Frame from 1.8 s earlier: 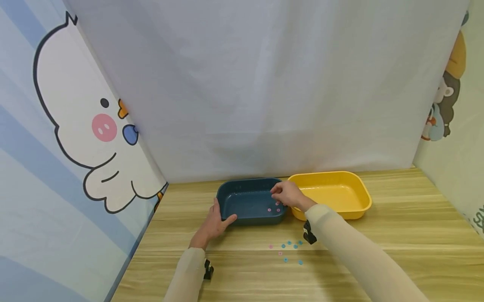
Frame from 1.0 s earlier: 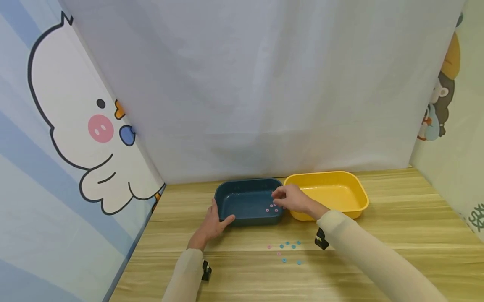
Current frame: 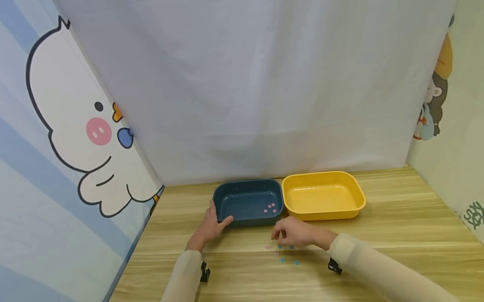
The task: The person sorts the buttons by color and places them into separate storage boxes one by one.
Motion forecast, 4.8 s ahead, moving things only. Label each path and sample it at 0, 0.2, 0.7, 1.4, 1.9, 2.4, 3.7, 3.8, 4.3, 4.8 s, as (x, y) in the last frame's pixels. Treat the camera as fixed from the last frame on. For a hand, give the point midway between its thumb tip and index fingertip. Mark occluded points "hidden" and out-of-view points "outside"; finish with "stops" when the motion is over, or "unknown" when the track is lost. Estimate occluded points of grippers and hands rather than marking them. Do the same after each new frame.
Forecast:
small pink button: (278, 253) (278, 253) (278, 253) (277, 253) (276, 253) (277, 253) (281, 233) (281, 230) (278, 217) (277, 205)
right hand: (270, 236) (270, 242) (270, 247) (270, 249) (270, 249) (273, 249) (276, 229) (276, 226) (274, 214) (271, 202)

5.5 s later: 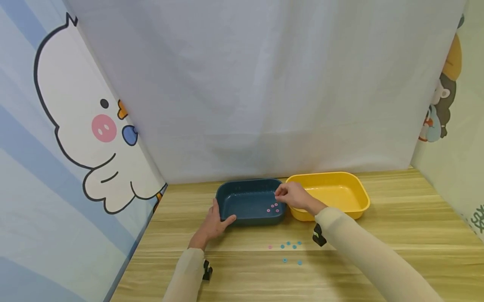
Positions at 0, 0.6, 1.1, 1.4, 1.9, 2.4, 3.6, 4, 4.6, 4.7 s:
right hand: (271, 195) (270, 192) (269, 191) (269, 189) (270, 194) (271, 213) (264, 241) stops

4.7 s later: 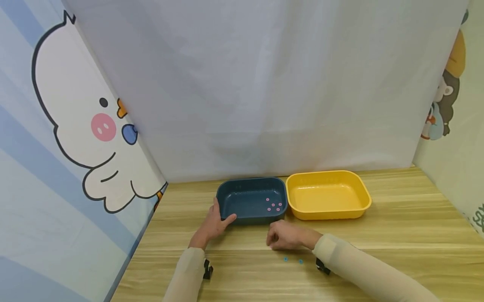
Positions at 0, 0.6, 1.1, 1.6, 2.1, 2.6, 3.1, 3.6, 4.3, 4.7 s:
small pink button: (270, 247) (271, 247) (271, 246) (274, 232) (275, 220) (273, 209) (271, 204) (268, 202) (265, 199) (263, 199)
right hand: (265, 241) (266, 241) (268, 239) (270, 227) (270, 216) (269, 206) (267, 202) (263, 199) (260, 196) (258, 196)

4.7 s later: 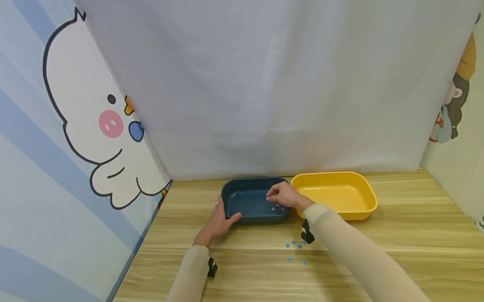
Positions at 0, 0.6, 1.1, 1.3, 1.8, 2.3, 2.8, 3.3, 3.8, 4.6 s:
small pink button: (268, 199) (263, 214) stops
right hand: (263, 196) (264, 194) (268, 197) (273, 198) (292, 197) (319, 192) (341, 188) (348, 191) stops

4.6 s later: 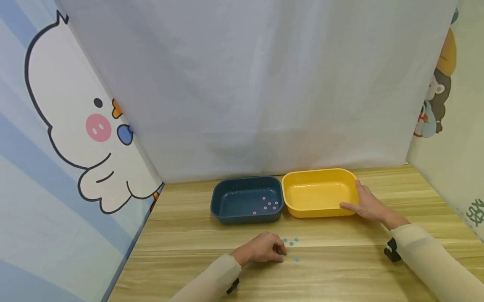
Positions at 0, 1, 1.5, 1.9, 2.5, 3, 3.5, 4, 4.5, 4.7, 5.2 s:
small blue button: (284, 258) (285, 256) (286, 227) (288, 207) (290, 194) (294, 192) (293, 190) (293, 188) (290, 198) stops
left hand: (279, 251) (279, 249) (281, 223) (282, 204) (285, 192) (289, 189) (289, 187) (289, 185) (287, 183) (288, 186) (292, 202)

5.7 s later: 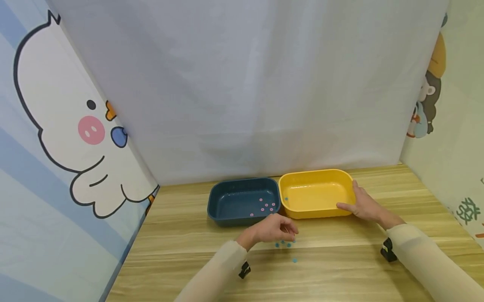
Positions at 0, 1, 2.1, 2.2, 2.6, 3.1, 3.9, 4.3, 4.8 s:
small blue button: (295, 260) (295, 260) (295, 261) (295, 261) (295, 261) (295, 261) (296, 245) (295, 237) (293, 218)
left hand: (290, 232) (289, 255) (288, 256) (288, 256) (288, 255) (288, 255) (289, 241) (289, 232) (288, 214)

